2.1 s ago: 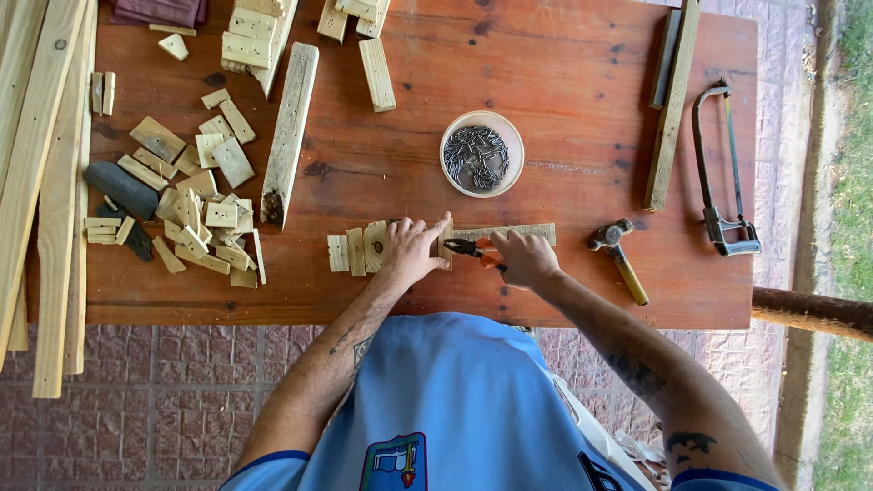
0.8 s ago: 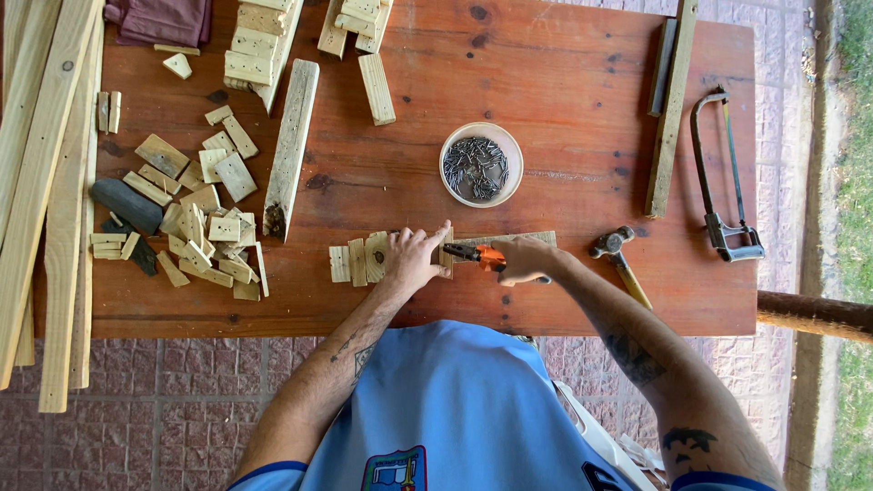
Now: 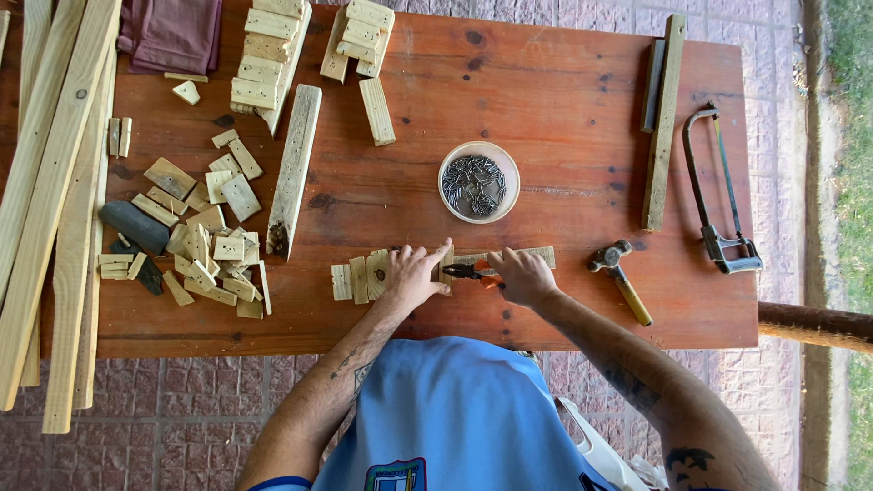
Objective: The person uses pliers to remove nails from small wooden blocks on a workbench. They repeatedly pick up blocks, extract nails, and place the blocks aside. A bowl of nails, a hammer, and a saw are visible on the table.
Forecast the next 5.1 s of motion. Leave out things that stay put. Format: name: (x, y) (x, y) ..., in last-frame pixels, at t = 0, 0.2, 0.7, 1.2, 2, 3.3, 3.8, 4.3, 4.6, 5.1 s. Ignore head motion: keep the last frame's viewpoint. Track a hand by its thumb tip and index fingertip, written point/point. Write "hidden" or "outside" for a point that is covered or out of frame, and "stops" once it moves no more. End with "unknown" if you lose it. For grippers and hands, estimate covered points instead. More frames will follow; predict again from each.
orange-handled pliers: (476, 273) (475, 271) (474, 264) (475, 270) (503, 233) (469, 266) (478, 278) stops
small wooden block with nail holes: hidden hidden hidden hidden hidden (425, 271) (430, 269) (442, 270) stops
left hand: (451, 290)/(450, 240) (451, 290)/(449, 240) (455, 289)/(450, 238) (453, 290)/(448, 239) (452, 288)/(448, 240) (364, 265)/(365, 252) (431, 287)/(427, 253) (450, 284)/(450, 250) stops
right hand: (501, 286)/(492, 257) (501, 287)/(493, 257) (500, 279)/(492, 245) (499, 286)/(494, 255) (510, 260)/(518, 238) (482, 287)/(493, 283) (494, 299)/(501, 293) (507, 290)/(510, 284) (505, 291)/(508, 284) (505, 296)/(503, 268)

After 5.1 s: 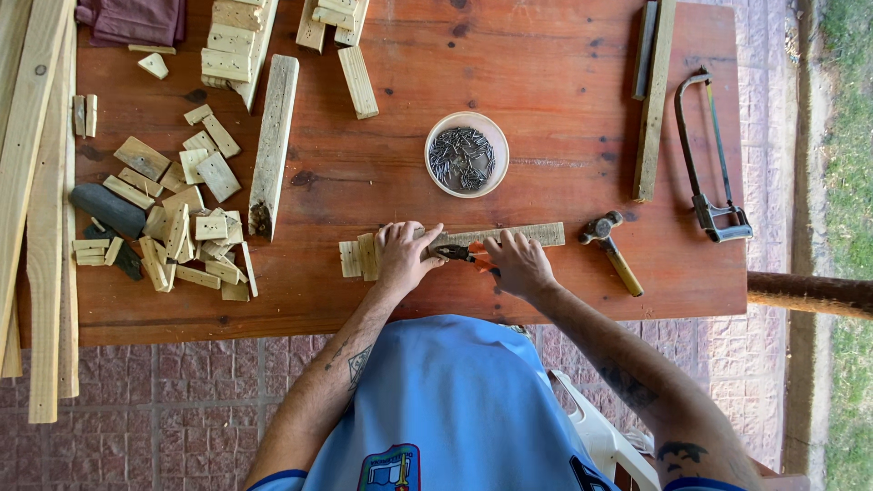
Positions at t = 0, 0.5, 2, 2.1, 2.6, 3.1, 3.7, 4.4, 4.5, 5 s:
right hand: (495, 274)/(492, 246) (493, 277)/(491, 251) (495, 265)/(486, 234) (494, 269)/(484, 228) (492, 273)/(491, 242) (490, 264)/(490, 247) (492, 283)/(489, 251) (496, 261)/(491, 241) (494, 263)/(490, 238) (492, 263)/(486, 232)

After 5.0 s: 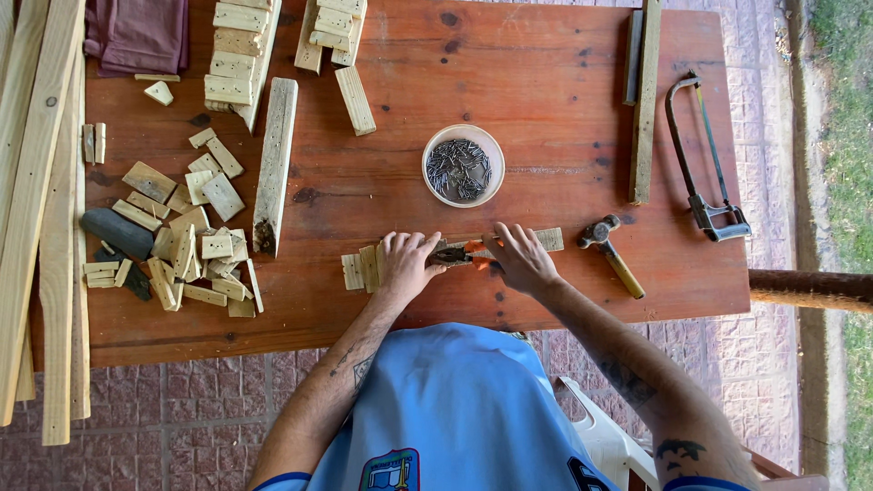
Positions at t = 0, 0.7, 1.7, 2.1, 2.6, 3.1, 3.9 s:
right hand: (493, 269)/(486, 239) (498, 282)/(488, 243) (491, 278)/(485, 241) (493, 279)/(487, 246) (486, 275)/(496, 272) (498, 276)/(500, 268) (495, 274)/(494, 248)

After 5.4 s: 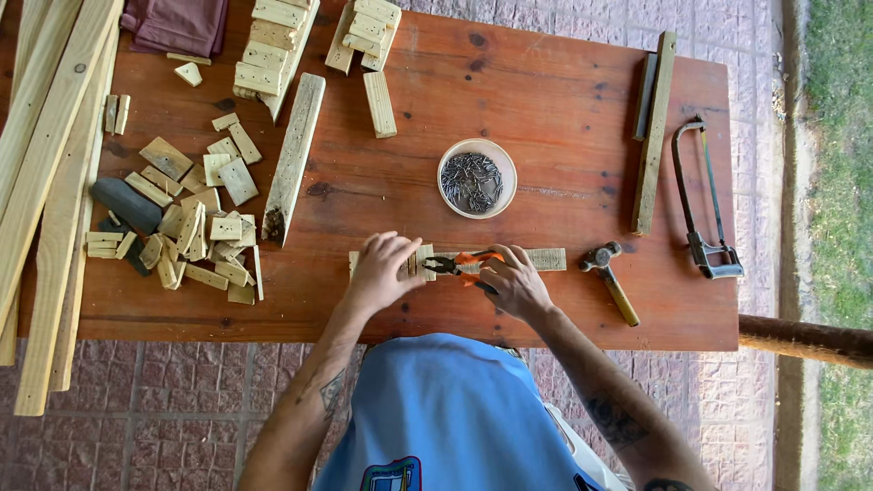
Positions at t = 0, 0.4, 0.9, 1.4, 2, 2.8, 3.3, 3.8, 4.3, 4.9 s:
left hand: (421, 272)/(415, 241) (430, 281)/(422, 242) (439, 285)/(435, 246) stops
right hand: (479, 284)/(485, 280) (479, 284)/(486, 281) (482, 285)/(493, 285) (487, 285)/(499, 281) (497, 283)/(492, 268) (487, 296)/(491, 272) (492, 294)/(487, 256) (483, 299)/(487, 268) (478, 308)/(488, 281) (485, 285)/(488, 262)

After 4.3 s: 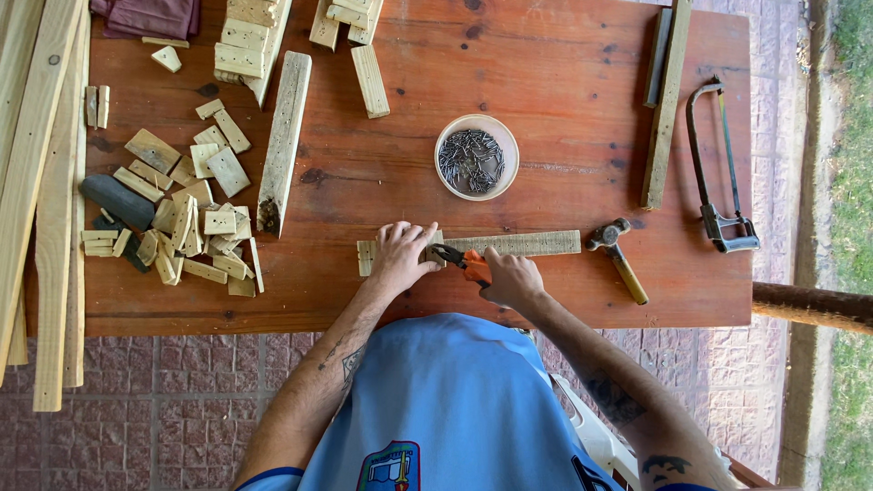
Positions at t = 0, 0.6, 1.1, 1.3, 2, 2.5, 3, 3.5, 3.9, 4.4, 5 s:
right hand: (481, 294)/(491, 265) (488, 270)/(489, 247) (486, 277)/(491, 250) (487, 279)/(491, 255) (486, 278)/(490, 253) (484, 288)/(491, 260) (490, 270)/(490, 246) (491, 270)/(487, 237) (489, 274)/(489, 247) (487, 281)/(487, 265) (492, 268)/(491, 251)

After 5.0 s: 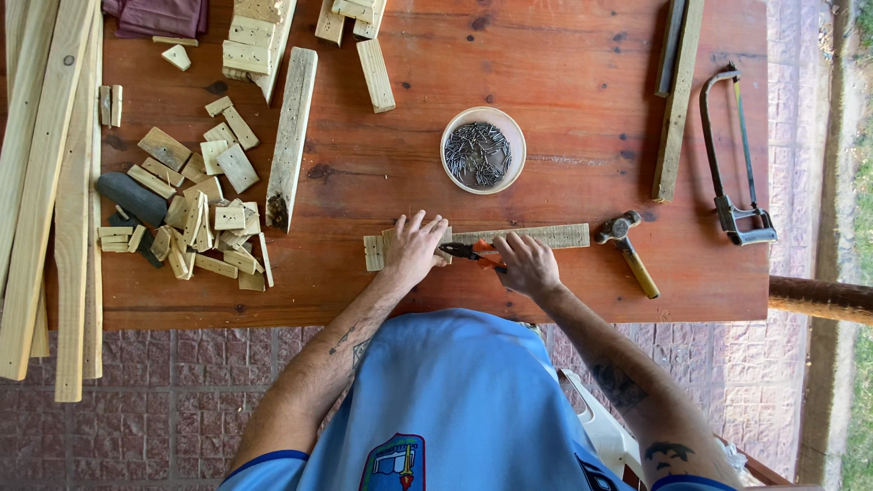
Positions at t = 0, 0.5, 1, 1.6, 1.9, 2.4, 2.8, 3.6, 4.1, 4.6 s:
orange-handled pliers: (473, 252) (515, 203) (514, 188) (458, 248) (455, 249) (456, 248) (456, 247) (456, 250) (493, 220) (517, 178)
narrow pale wooden block: (442, 245) (444, 243) (291, 219) (210, 229) (169, 233) stops
left hand: (446, 263)/(444, 220) (446, 263)/(446, 227) (278, 221)/(269, 208) (206, 232)/(175, 216) (417, 255)/(409, 223) (432, 260)/(431, 231) (432, 261)/(429, 233) (434, 262)/(432, 235) (435, 261)/(431, 234) (437, 245)/(436, 238)
right hand: (500, 260)/(499, 243) (516, 235)/(529, 206) (504, 214)/(521, 213) (479, 266)/(484, 259) (482, 261)/(482, 255) (483, 258)/(476, 237) (481, 267)/(475, 239) (483, 269)/(474, 239) (509, 245)/(511, 214) (513, 207)/(529, 203)

